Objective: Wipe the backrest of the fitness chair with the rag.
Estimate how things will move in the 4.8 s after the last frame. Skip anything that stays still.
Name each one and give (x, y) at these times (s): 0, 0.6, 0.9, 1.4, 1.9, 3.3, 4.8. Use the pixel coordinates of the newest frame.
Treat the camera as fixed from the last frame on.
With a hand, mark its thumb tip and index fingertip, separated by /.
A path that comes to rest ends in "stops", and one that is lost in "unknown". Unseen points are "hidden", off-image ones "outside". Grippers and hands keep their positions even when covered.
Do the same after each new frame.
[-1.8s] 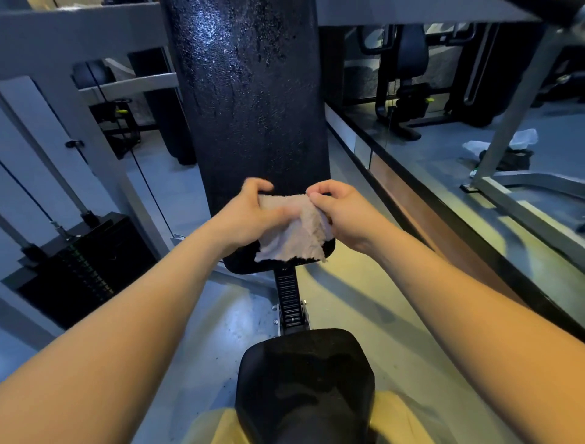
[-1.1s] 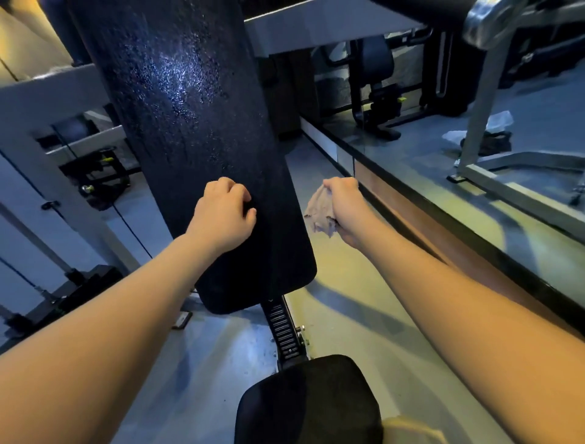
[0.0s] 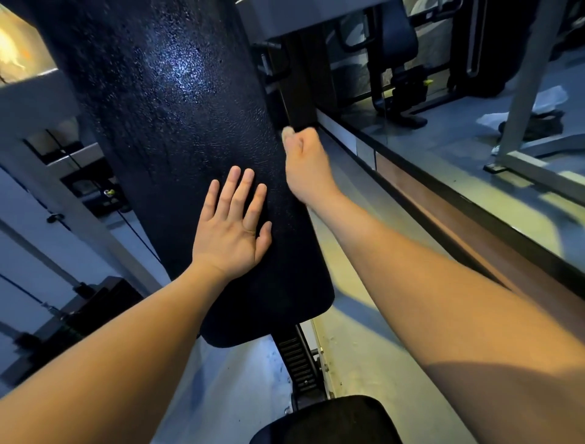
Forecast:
small whitish rag: (288, 136) (280, 140) (272, 106) (274, 118) (267, 85) (331, 307) (217, 240)
left hand: (265, 218)/(254, 179) (265, 218)/(255, 181) (265, 218)/(255, 181) (265, 218)/(256, 181) (265, 219)/(256, 181) (265, 220)/(254, 180) (189, 247)/(148, 218)
right hand: (288, 136)/(291, 154) (283, 137)/(285, 149) (277, 104)/(278, 116) (278, 118)/(280, 130) (272, 90)/(277, 107) (336, 296)/(339, 310) (228, 245)/(223, 240)

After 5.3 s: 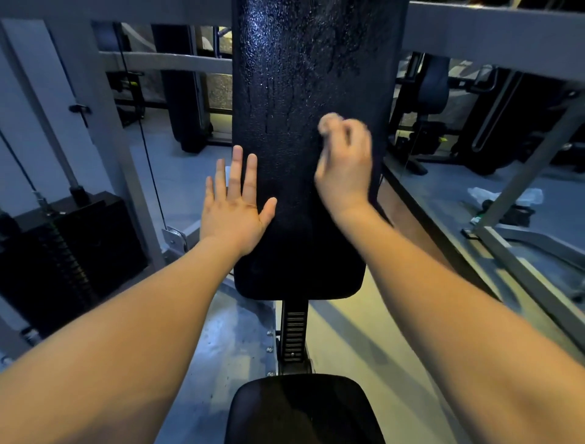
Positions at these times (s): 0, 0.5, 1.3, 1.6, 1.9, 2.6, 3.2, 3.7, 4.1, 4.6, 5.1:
small whitish rag: (327, 122) (280, 142) (266, 192) (201, 162) (221, 130) (224, 141) (226, 186) (232, 191) (235, 150) (233, 69) (234, 46)
left hand: (272, 198)/(248, 156) (274, 199)/(249, 156) (258, 174)/(262, 187) (204, 175)/(210, 186) (230, 134)/(228, 142) (231, 139)/(232, 140) (232, 180)/(238, 198) (240, 198)/(230, 207) (237, 148)/(234, 159) (240, 73)/(227, 84) (235, 45)/(224, 56)
right hand: (334, 149)/(326, 132) (296, 159)/(282, 152) (277, 185)/(264, 174) (290, 165)/(284, 168) (288, 181)/(296, 173) stops

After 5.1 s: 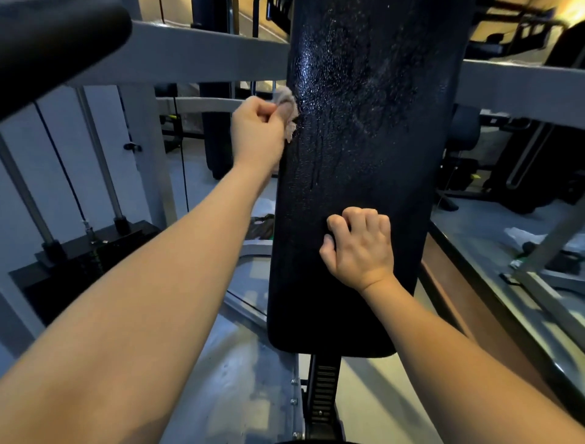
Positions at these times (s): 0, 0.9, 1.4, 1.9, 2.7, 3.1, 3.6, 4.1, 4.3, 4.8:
small whitish rag: (287, 108) (269, 226) (280, 270) (319, 272) (308, 188) (310, 170) (301, 145) (290, 125) (287, 134) (340, 132)
left hand: (288, 106)/(278, 117) (269, 233)/(257, 243) (279, 250)/(275, 260) (305, 246)/(316, 257) (295, 246)/(276, 208) (294, 245)/(275, 199) (289, 241)/(272, 195) (289, 241)/(271, 194) (294, 238)/(280, 207) (312, 200)/(278, 171)
right hand: (328, 234)/(336, 222) (328, 236)/(337, 222) (329, 238)/(335, 225) (319, 274)/(316, 255) (323, 200)/(314, 198) (327, 180)/(317, 178) (311, 163)/(301, 159) (305, 135)/(299, 128) (307, 155)/(295, 136) (349, 150)/(342, 136)

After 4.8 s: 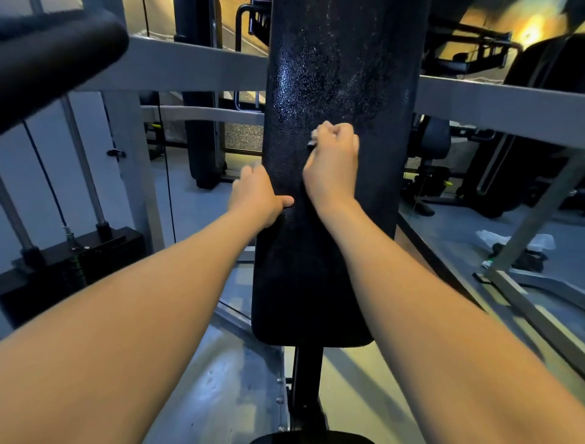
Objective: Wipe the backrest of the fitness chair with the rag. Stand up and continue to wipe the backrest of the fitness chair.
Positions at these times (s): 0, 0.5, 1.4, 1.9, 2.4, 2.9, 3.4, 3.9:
small whitish rag: (315, 136) (328, 138) (326, 148) (320, 155) (338, 156) (350, 188) outside outside
left hand: (291, 198)/(260, 172) (290, 196)/(264, 171) (289, 195)/(263, 174) (287, 194)/(261, 176) (285, 194)/(259, 173) (299, 185)/(297, 180) outside outside
right hand: (324, 152)/(317, 140) (338, 159)/(327, 148) (327, 160)/(323, 156) (331, 172)/(323, 168) (347, 169)/(340, 163) (358, 173)/(346, 167) outside outside

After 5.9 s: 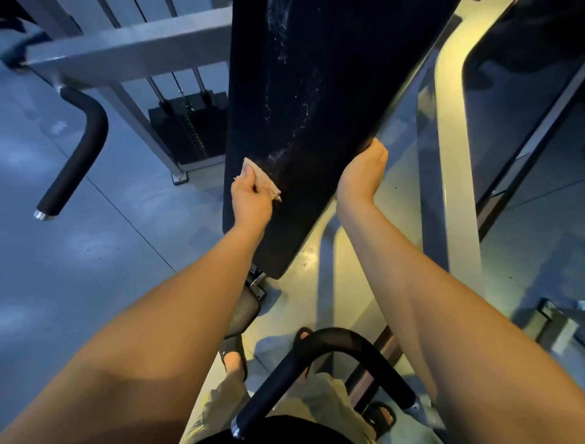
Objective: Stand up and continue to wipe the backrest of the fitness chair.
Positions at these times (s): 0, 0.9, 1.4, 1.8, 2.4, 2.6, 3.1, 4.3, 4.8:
small whitish rag: (261, 179) (282, 189) (263, 166) (259, 161) (284, 176) (266, 150) (273, 151) (277, 140) (290, 138)
left hand: (261, 183)/(247, 162) (277, 185)/(284, 179) (258, 165)/(262, 164) (253, 166)/(259, 159) (279, 175)/(280, 167) (258, 152)/(264, 143) (272, 159)/(279, 152) (268, 149)/(271, 135) (284, 148)/(293, 133)
right hand: (374, 152)/(368, 148) (370, 146)/(359, 143) (321, 150)/(332, 156) (324, 131)/(342, 137) (323, 128)/(341, 136) (324, 130)/(340, 137) (313, 130)/(335, 139) (309, 139)/(334, 136) (308, 137)/(331, 137)

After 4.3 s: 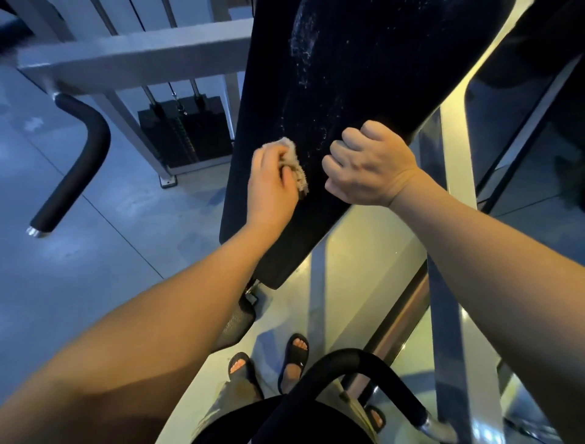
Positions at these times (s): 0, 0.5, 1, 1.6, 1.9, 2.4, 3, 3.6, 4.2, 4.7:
small whitish rag: (292, 161) (306, 160) (309, 196) (290, 178) (291, 163) (269, 165) (259, 168) (264, 131) (247, 188) (256, 117)
left hand: (283, 170)/(286, 155) (300, 170)/(309, 155) (305, 199)/(314, 189) (284, 179)/(288, 167) (286, 167)/(291, 151) (262, 175)/(273, 165) (254, 166)/(254, 160) (254, 125)/(264, 119) (236, 182)/(248, 191) (247, 108)/(251, 124)

